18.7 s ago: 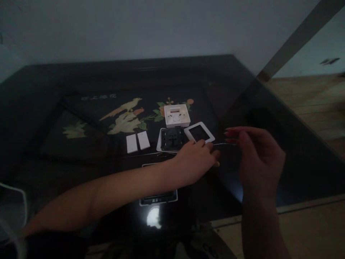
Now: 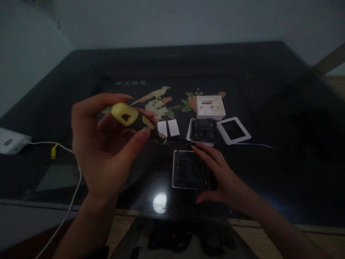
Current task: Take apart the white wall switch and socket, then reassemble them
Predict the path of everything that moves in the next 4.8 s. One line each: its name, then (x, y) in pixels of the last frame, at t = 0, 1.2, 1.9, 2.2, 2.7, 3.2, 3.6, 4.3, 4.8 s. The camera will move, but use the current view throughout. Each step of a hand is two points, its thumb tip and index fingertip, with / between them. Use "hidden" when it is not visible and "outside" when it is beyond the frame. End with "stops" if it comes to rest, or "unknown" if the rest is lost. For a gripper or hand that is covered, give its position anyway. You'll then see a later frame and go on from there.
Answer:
white rocker cover: (173, 128) (173, 128) (173, 128) (173, 128) (173, 128) (177, 125) (206, 159) (212, 157) (207, 161)
right hand: (193, 198)/(193, 148) (250, 120)/(247, 117) (245, 121)/(246, 117) (250, 116)/(248, 112) (179, 135)/(169, 122) (180, 132)/(172, 118) (210, 173)/(200, 148) (216, 174)/(215, 147) (209, 176)/(205, 145)

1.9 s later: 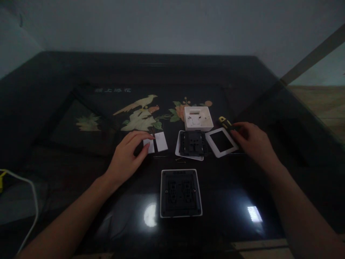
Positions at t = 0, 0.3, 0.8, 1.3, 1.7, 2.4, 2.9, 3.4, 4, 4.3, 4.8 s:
white rocker cover: (161, 142) (161, 142) (160, 142) (164, 139) (197, 184) (203, 181) (198, 184) (194, 185) (192, 184) (192, 183) (195, 189)
left hand: (147, 143)/(153, 140) (146, 142)/(151, 137) (146, 143)/(153, 135) (155, 153)/(163, 147) (169, 168)/(177, 164) (175, 211)/(189, 166) (179, 215)/(187, 162) (183, 217)/(187, 159) (184, 222)/(186, 160) (183, 224)/(184, 161) (185, 235)/(184, 167)
right hand: (232, 131)/(232, 127) (236, 127)/(234, 122) (167, 150)/(156, 136) (168, 146)/(158, 131) (201, 197)/(189, 171) (208, 199)/(205, 169) (201, 200)/(195, 166) (200, 200)/(190, 174) (199, 199)/(187, 177) (198, 202)/(188, 178) (198, 200)/(192, 180)

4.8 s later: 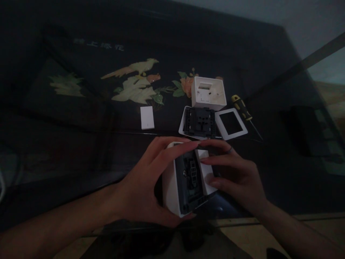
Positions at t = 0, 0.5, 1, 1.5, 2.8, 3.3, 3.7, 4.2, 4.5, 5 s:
white switch box with dark mechanism: (187, 178) (187, 184) (188, 180) (188, 183) (193, 176) (187, 173) (186, 173) (186, 172) (186, 170) (186, 168)
white rocker cover: (206, 172) (208, 176) (206, 174) (205, 176) (203, 173) (196, 172) (195, 172) (195, 171) (194, 169) (194, 168)
white rocker cover: (147, 117) (147, 117) (147, 117) (147, 117) (147, 117) (147, 117) (147, 118) (148, 118) (170, 142) (178, 168)
left hand: (189, 217)/(199, 145) (188, 214)/(203, 154) (185, 211)/(198, 167) (186, 215)/(195, 175) (180, 194)/(197, 160) (172, 191)/(191, 161) (153, 126)/(153, 113) (154, 129)/(152, 107) (170, 156)/(173, 132) (176, 186)/(181, 165)
right hand: (207, 183)/(203, 162) (202, 178)/(199, 146) (201, 177)/(198, 151) (200, 180)/(200, 156) (196, 214)/(198, 147) (194, 194)/(193, 151) (193, 194)/(189, 151) (191, 190)/(190, 152) (189, 188)/(191, 150) (188, 189)/(190, 150)

